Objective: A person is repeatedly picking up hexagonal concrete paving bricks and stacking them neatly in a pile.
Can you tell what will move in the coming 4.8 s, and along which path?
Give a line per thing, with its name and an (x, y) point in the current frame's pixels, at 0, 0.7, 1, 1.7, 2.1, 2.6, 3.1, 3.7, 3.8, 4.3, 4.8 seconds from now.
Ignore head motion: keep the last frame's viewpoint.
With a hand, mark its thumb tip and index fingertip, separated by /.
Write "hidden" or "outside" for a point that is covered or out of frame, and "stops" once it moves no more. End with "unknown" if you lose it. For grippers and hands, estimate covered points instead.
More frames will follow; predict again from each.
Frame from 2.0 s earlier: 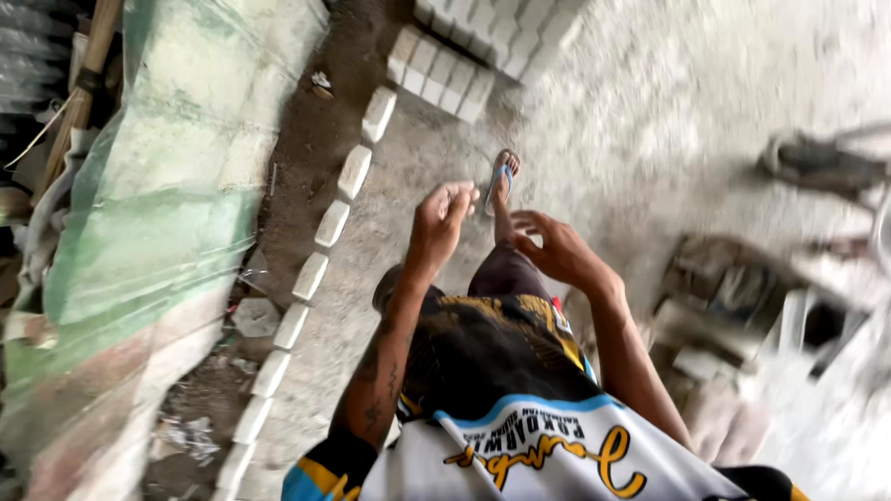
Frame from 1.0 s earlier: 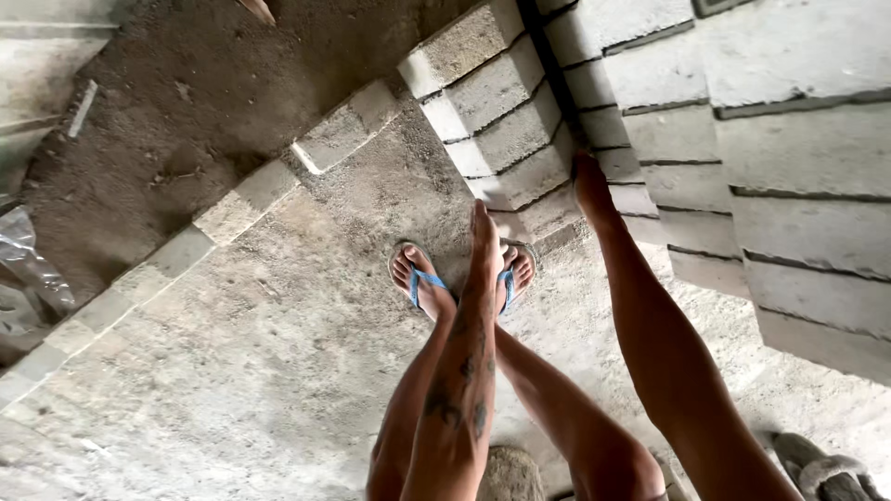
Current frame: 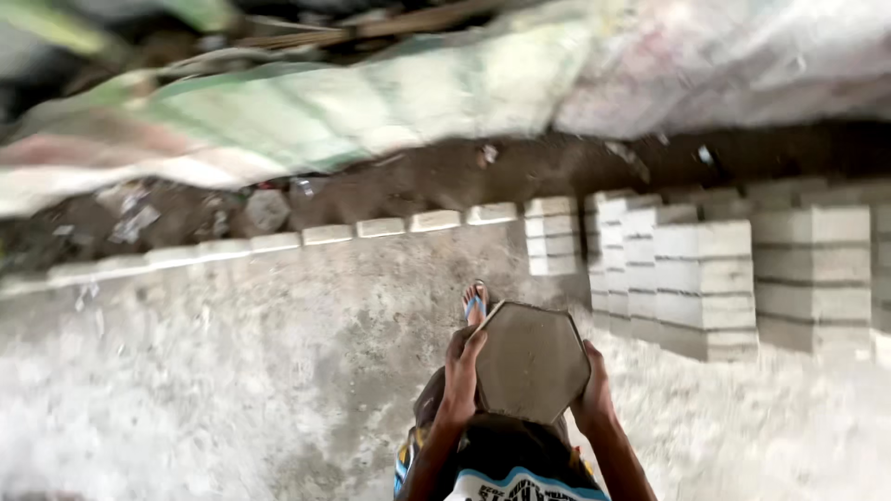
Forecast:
gray hexagonal concrete paving brick: (530, 362) (295, 499) outside outside outside outside outside outside outside outside outside
left hand: (483, 348)/(477, 323) outside outside outside outside outside outside outside outside outside outside
right hand: (586, 348)/(563, 369) (287, 418)/(299, 429) outside outside outside outside outside outside outside outside outside

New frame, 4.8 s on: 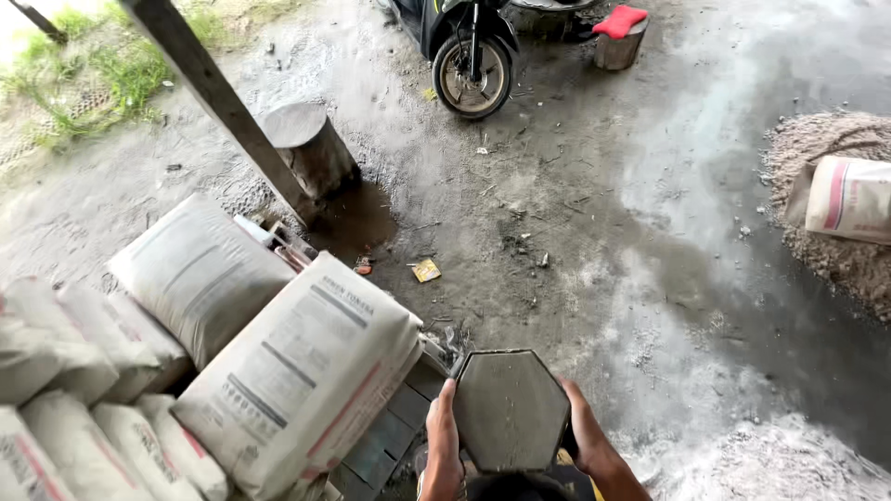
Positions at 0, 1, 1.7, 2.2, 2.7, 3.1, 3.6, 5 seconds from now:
gray hexagonal concrete paving brick: (510, 411) (409, 66) outside outside outside outside outside outside
left hand: (450, 377)/(458, 381) (367, 37)/(378, 50) outside outside outside outside outside outside
right hand: (561, 368)/(532, 384) (424, 35)/(417, 54) outside outside outside outside outside outside

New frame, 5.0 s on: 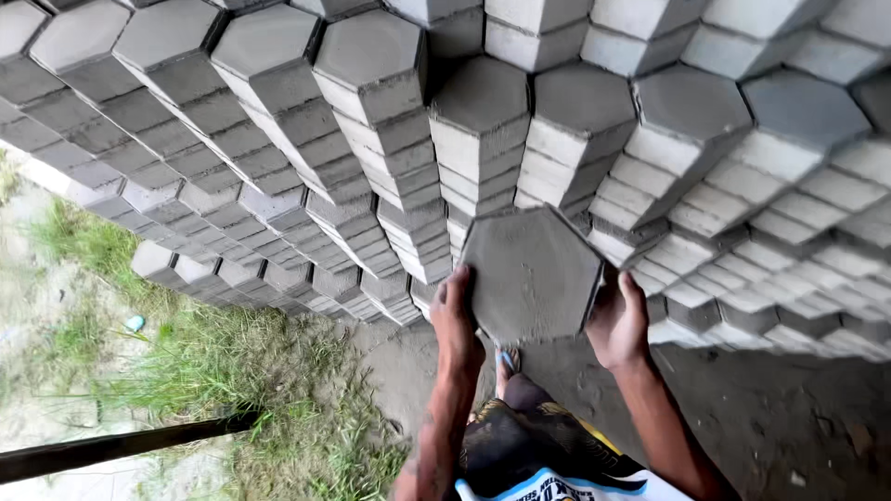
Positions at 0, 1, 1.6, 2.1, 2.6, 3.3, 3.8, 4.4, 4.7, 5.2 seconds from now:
gray hexagonal concrete paving brick: (532, 276) (483, 105) (486, 82) (482, 77) (485, 67) hidden hidden hidden hidden hidden
left hand: (471, 278)/(474, 293) (454, 126)/(478, 109) (460, 82)/(480, 73) (471, 121)/(465, 84) (484, 233)/(504, 238) outside outside outside unknown
right hand: (623, 283)/(591, 268) (474, 150)/(542, 96) (474, 123)/(538, 72) (491, 116)/(542, 75) (526, 233)/(522, 228) outside outside unknown

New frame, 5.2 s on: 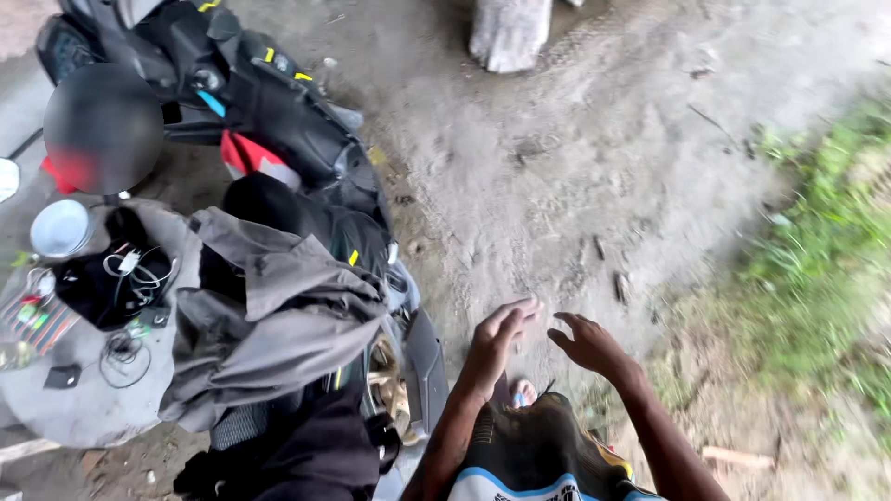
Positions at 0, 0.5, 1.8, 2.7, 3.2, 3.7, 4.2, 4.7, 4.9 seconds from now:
left hand: (519, 315)/(536, 305) (421, 43)/(434, 54) outside outside outside outside outside outside outside
right hand: (545, 332)/(549, 312) (449, 100)/(451, 97) outside outside outside outside outside outside outside

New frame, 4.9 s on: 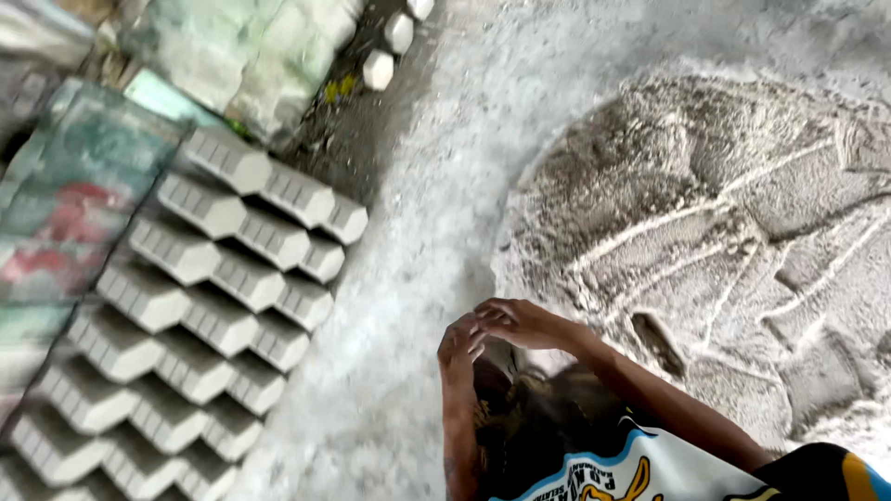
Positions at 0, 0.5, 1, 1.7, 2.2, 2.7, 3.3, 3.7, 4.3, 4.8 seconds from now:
left hand: (458, 323)/(472, 314) (427, 70)/(436, 84) outside outside outside outside outside outside outside outside
right hand: (481, 325)/(475, 315) (417, 63)/(421, 68) outside outside outside outside outside outside outside outside

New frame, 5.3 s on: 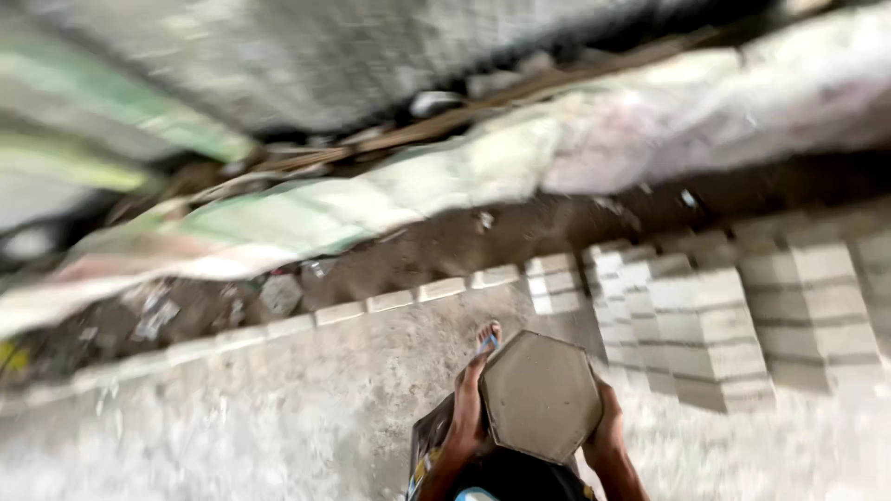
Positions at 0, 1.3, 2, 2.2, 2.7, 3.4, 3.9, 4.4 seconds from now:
gray hexagonal concrete paving brick: (540, 397) outside outside outside outside outside outside outside
left hand: (481, 356)/(498, 343) outside outside outside outside outside outside outside
right hand: (597, 376)/(574, 385) outside outside outside outside outside outside outside

